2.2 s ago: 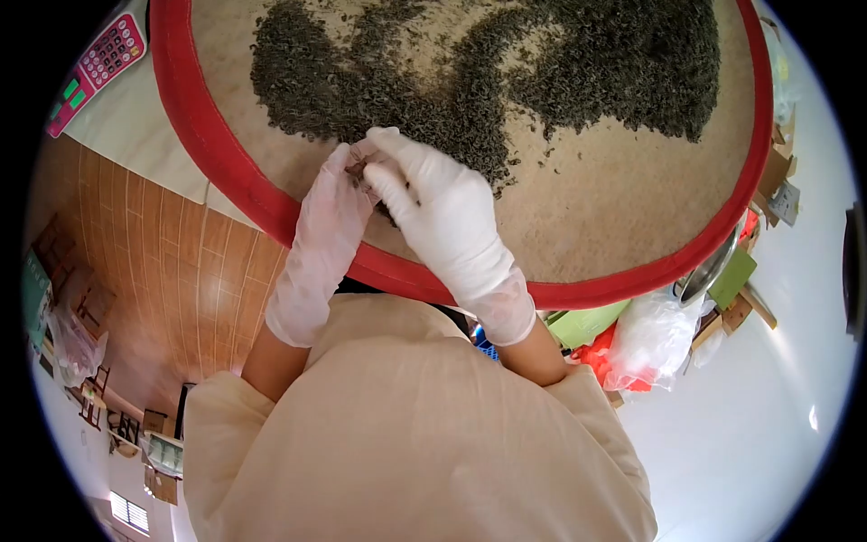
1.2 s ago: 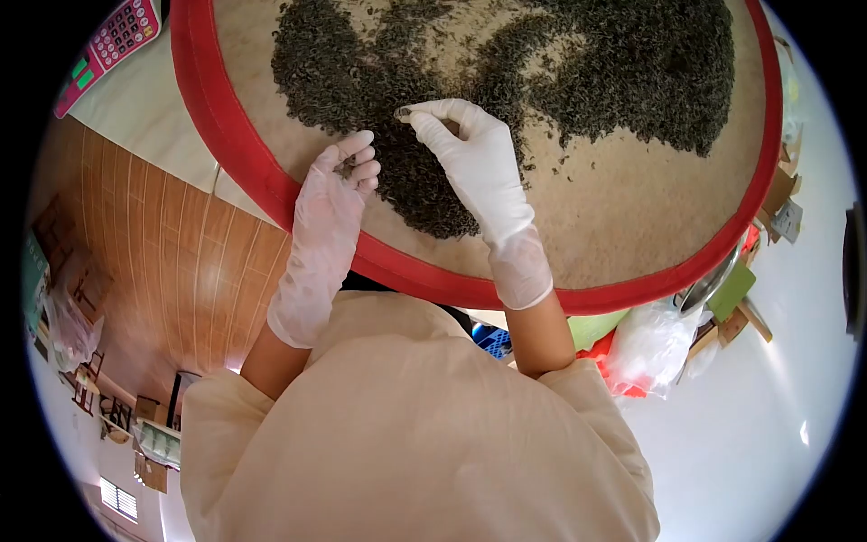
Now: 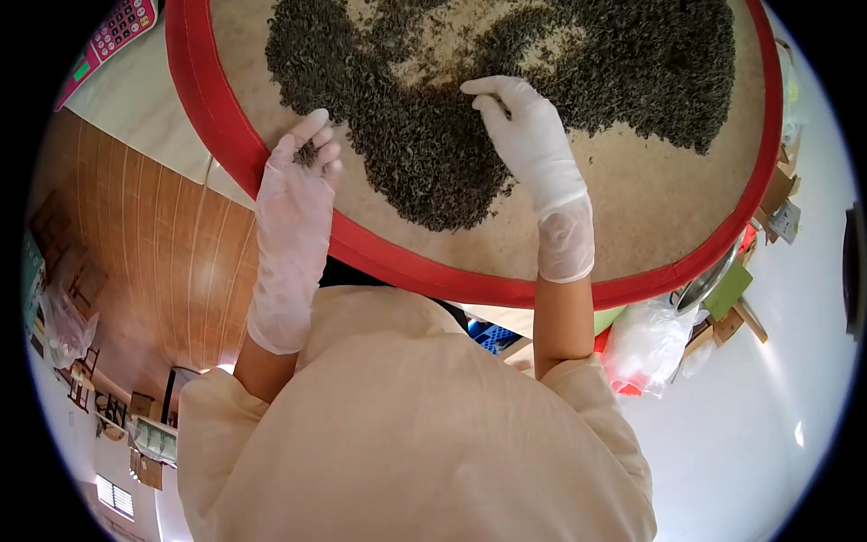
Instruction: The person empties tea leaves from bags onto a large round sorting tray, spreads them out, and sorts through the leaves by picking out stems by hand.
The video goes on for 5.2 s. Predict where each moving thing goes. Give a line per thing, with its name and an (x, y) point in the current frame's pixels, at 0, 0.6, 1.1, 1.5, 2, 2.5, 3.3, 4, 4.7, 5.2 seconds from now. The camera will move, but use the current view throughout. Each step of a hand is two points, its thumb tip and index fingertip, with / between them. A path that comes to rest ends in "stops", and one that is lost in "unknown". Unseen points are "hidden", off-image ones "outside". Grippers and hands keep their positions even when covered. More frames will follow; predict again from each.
small bunch of tea stems: (306, 154) (302, 154) (305, 156) (311, 163) (366, 165) (322, 161) (277, 162) (348, 157) (312, 153) (312, 149)
pile of dark tea leaves: (427, 149) (409, 128) (400, 140) (400, 140) (400, 140) (400, 140) (400, 140) (400, 140) (447, 158) (453, 157)
left hand: (283, 140)/(318, 117) (278, 141)/(317, 117) (279, 144)/(319, 121) (289, 152)/(325, 129) (334, 143)/(386, 130) (289, 147)/(337, 124) (242, 158)/(287, 121) (317, 138)/(368, 120) (280, 140)/(323, 118) (277, 142)/(318, 112)
right hand: (487, 104)/(468, 88) (410, 155)/(421, 143) (420, 148)/(427, 137) (413, 139)/(421, 133) (441, 158)/(411, 158) (455, 160)/(456, 132) (385, 169)/(393, 170) (430, 107)/(437, 93) (517, 195)/(508, 161) (480, 211)/(525, 144)

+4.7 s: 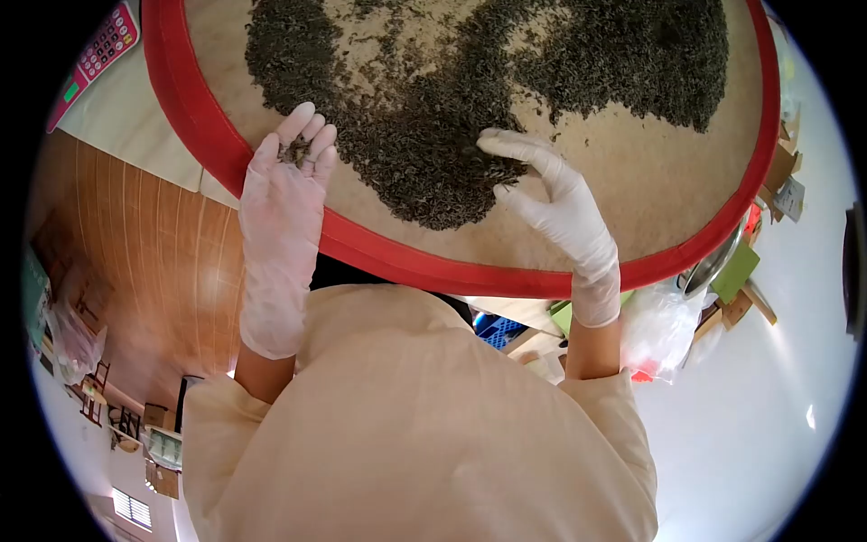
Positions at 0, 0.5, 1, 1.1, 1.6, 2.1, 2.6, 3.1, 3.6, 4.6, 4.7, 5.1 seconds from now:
small bunch of tea stems: (295, 152) (295, 147) (294, 148) (295, 147) (307, 142) (299, 137) (294, 139) (302, 137) (304, 140) (304, 139) (304, 138) (353, 129)
pile of dark tea leaves: (431, 146) (440, 145) (427, 139) (429, 138) (448, 139) (438, 138) (429, 137) (427, 135) (427, 121) stops
left hand: (262, 141)/(305, 116) (259, 143)/(299, 111) (260, 140)/(302, 110) (262, 139)/(303, 111) (278, 135)/(309, 103) (267, 130)/(303, 101) (260, 132)/(299, 101) (270, 127)/(309, 98) (270, 131)/(307, 103) (269, 130)/(310, 104) (270, 128)/(311, 103) (331, 108)/(370, 97)
right hand: (508, 179)/(495, 145) (472, 200)/(513, 127) (474, 136)/(472, 118) (498, 145)/(494, 116) (506, 151)/(505, 108) (535, 172)/(534, 156) (517, 174)/(515, 159) (469, 193)/(466, 175) (507, 102)/(507, 83) (442, 66)/(442, 57) (447, 65)/(451, 57) (524, 95)/(497, 93)

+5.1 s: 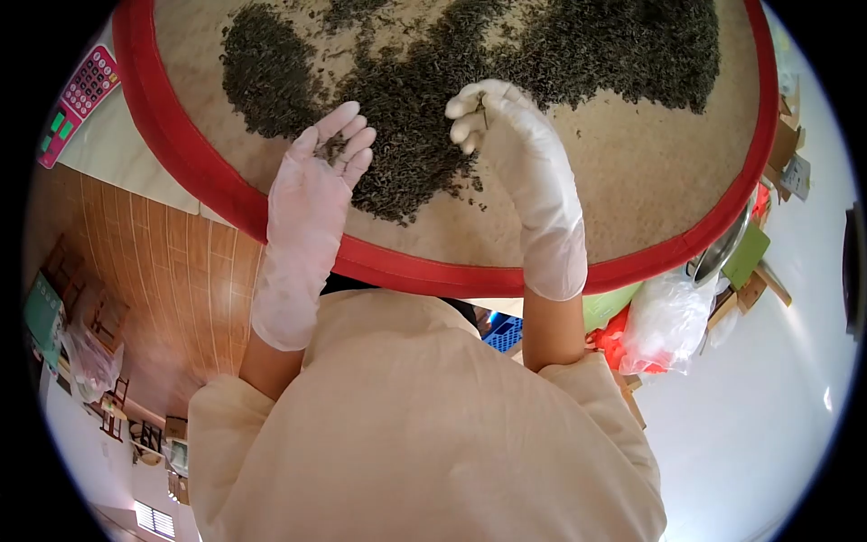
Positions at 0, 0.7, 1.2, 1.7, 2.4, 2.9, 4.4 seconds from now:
small bunch of tea stems: (331, 148) (345, 137) (391, 174) (371, 161) (369, 161) (382, 155) hidden
left hand: (305, 130)/(344, 114) (321, 119)/(357, 102) (373, 155)/(411, 144) (351, 139)/(396, 131) (347, 142)/(383, 130) (359, 131)/(402, 124) unknown
right hand: (493, 95)/(467, 96) (487, 134)/(438, 109) (458, 207)/(428, 191) (493, 160)/(482, 130) (465, 96)/(476, 102) (458, 141)/(447, 140) (465, 145)/(460, 155)

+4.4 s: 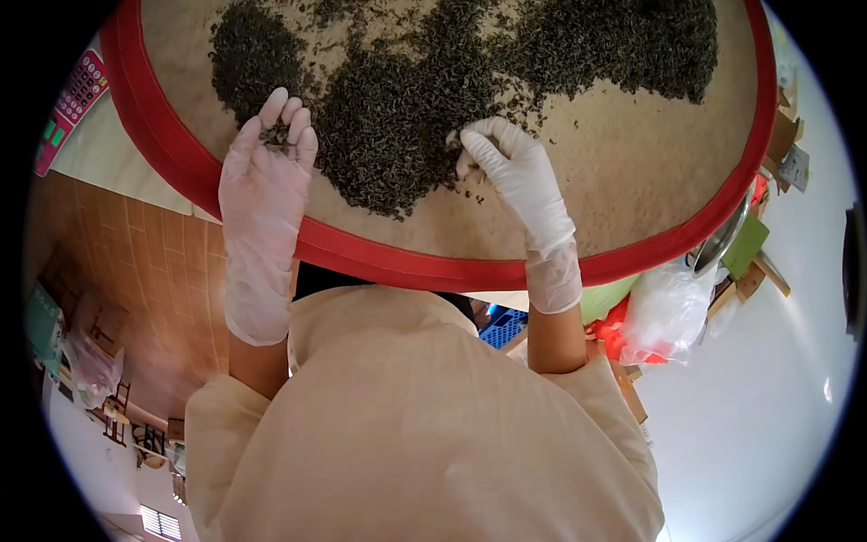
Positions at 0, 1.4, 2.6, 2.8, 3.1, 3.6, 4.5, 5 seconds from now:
small bunch of tea stems: hidden (375, 144) (380, 128) (358, 122) (309, 128) (263, 145) (273, 157) (290, 161)
pile of dark tea leaves: (390, 127) (390, 127) (390, 127) (390, 127) (413, 117) (386, 127) (407, 128) (429, 129)
right hand: (461, 137)/(456, 147) (463, 124)/(459, 118) (457, 131)/(442, 118) (478, 123)/(454, 111) (519, 59)/(517, 31) (475, 112)/(444, 80) (438, 182)/(444, 145) (465, 157)/(463, 160)

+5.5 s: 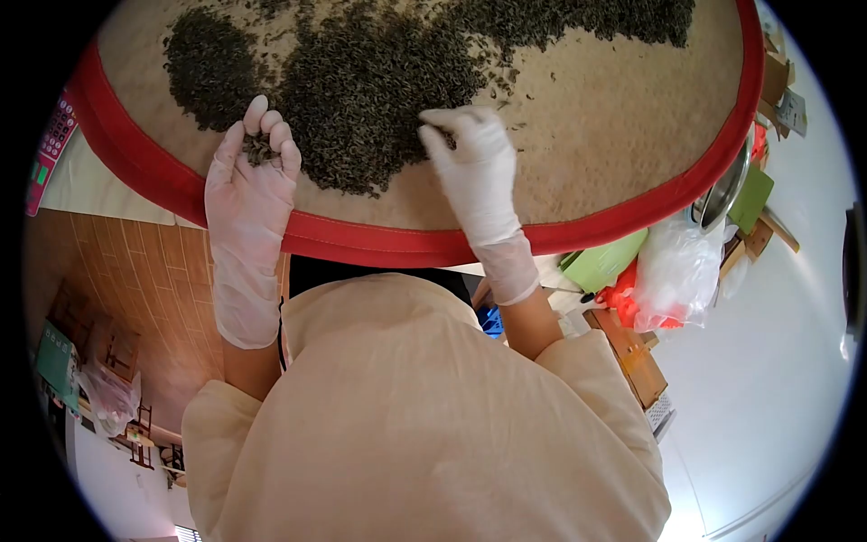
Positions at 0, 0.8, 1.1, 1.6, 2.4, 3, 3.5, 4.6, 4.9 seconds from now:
small bunch of tea stems: (259, 149) (280, 150) (346, 151) (296, 142) (276, 132) (325, 124) (201, 146) (195, 148) (192, 148)
pile of dark tea leaves: (371, 100) (371, 100) (371, 100) (371, 100) (371, 100) (371, 100) (361, 91) (313, 103) (330, 102)
left hand: (231, 135)/(259, 103) (256, 134)/(289, 105) (320, 122)/(366, 107) (274, 124)/(310, 100) (246, 117)/(289, 86) (297, 99)/(347, 81) (187, 129)/(205, 86) (174, 135)/(191, 88) (173, 135)/(193, 89)
right hand: (437, 126)/(442, 111) (439, 133)/(430, 120) (419, 155)/(416, 136) (534, 118)/(545, 107) (442, 86)/(408, 99) (483, 76)/(474, 57) (436, 140)/(410, 108) (344, 116)/(304, 102) (438, 150)/(401, 135)

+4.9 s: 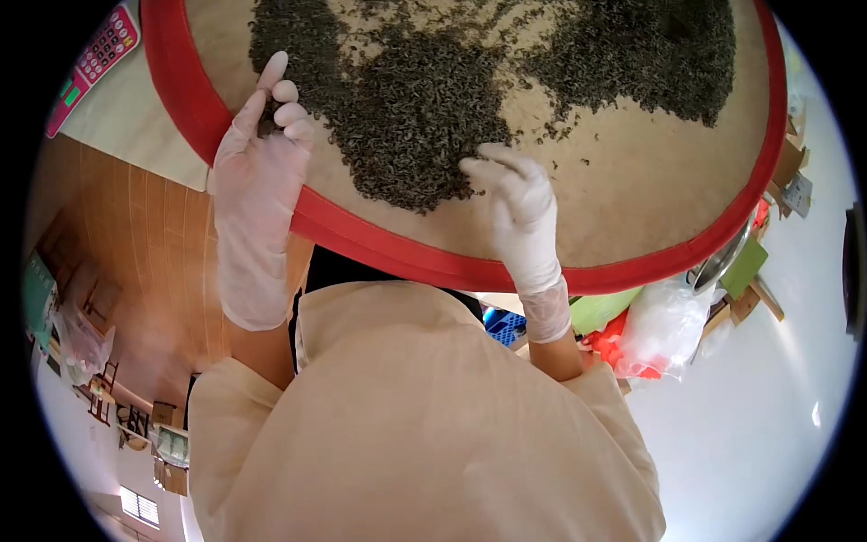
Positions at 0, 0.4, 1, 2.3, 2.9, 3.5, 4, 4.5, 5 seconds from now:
small bunch of tea stems: (268, 121) (281, 121) hidden (304, 116) (324, 113) (337, 108) (347, 112) (398, 138) (293, 116)
pile of dark tea leaves: (417, 119) (425, 123) (418, 108) (426, 110) (446, 109) stops
left hand: (252, 100)/(284, 60) (270, 104)/(298, 61) unknown
right hand: (501, 189)/(475, 169) (482, 151)/(473, 123) (424, 211)/(387, 175) (488, 140)/(498, 87) (504, 77)/(517, 68) (542, 80)/(510, 67) (549, 93)/(513, 81) (432, 158)/(433, 111) (493, 190)/(474, 176)

